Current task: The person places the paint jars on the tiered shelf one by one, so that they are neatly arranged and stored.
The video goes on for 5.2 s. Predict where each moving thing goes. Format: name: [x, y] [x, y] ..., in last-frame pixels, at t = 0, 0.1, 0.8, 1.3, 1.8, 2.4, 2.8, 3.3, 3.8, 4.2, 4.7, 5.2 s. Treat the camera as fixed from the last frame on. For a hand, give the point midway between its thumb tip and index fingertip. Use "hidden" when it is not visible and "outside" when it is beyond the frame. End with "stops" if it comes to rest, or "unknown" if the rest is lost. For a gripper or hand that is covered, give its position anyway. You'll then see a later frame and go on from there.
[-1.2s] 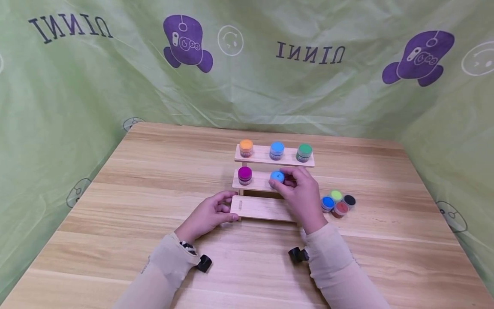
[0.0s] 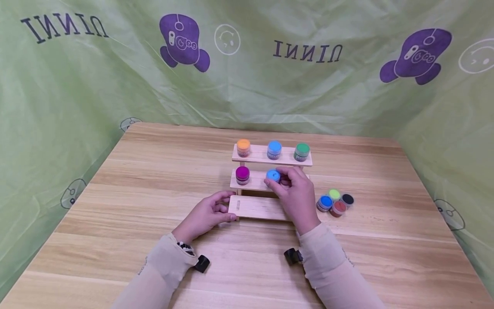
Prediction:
right hand: [271, 177] [271, 176] [275, 178] [286, 180] [294, 179] [307, 180] [317, 180] [333, 184] [344, 185] [347, 191] [348, 197] [347, 199]

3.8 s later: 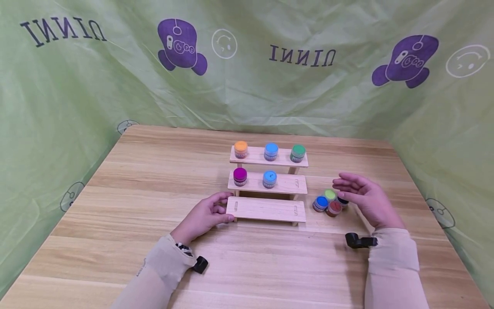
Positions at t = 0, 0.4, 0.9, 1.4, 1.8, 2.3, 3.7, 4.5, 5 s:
black paint jar: [342, 202] [342, 202] [342, 202] [342, 201] [343, 197] [344, 195] [329, 185] [322, 183] [312, 183]
right hand: [338, 185] [342, 191] [343, 197] [342, 199] [344, 196] [345, 193] [329, 182] [322, 180] [313, 181]

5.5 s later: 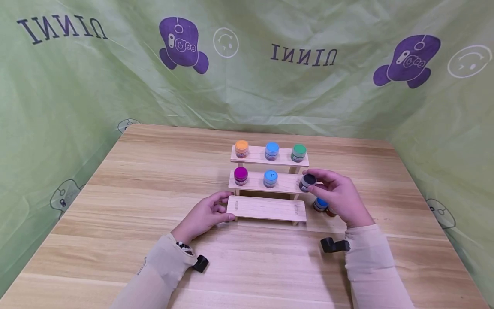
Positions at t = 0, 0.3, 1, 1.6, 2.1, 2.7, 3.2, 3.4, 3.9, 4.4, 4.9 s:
right hand: [308, 180] [305, 180] [301, 179] [299, 178] [300, 179] [307, 178] [312, 179] [314, 178] [317, 179] [322, 180] [326, 181]

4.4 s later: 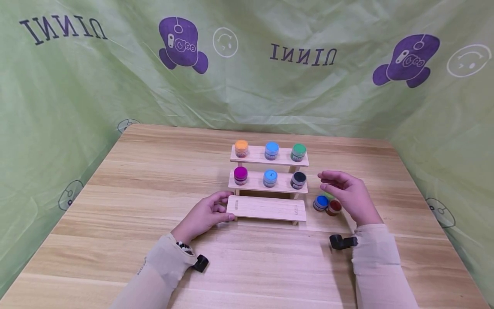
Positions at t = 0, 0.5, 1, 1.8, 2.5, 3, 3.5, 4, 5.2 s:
lime green paint jar: [328, 196] [328, 196] [328, 196] [328, 194] [328, 191] [328, 191] [329, 190] [331, 187] [324, 181]
right hand: [322, 179] [326, 180] [328, 183] [328, 193] [329, 187] [329, 187] [329, 187] [331, 183] [322, 179]

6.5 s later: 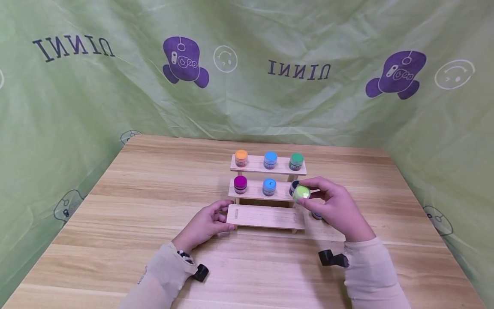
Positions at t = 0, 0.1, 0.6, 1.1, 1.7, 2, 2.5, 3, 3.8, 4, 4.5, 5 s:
lime green paint jar: [301, 194] [299, 195] [287, 199] [273, 205] [261, 208] [256, 209] [252, 212] [247, 213] [242, 213] stops
right hand: [298, 194] [296, 195] [284, 200] [270, 205] [257, 209] [254, 210] [250, 212] [243, 214] [239, 213] stops

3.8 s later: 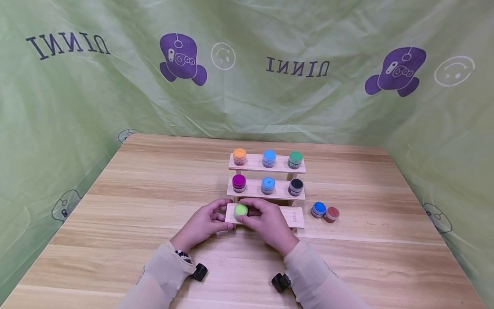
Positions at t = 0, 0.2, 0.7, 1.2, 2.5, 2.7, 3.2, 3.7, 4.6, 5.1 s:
right hand: [238, 212] [237, 212] [237, 212] [237, 212] [241, 211] [243, 211] [254, 205] [279, 201] [324, 204] [330, 196]

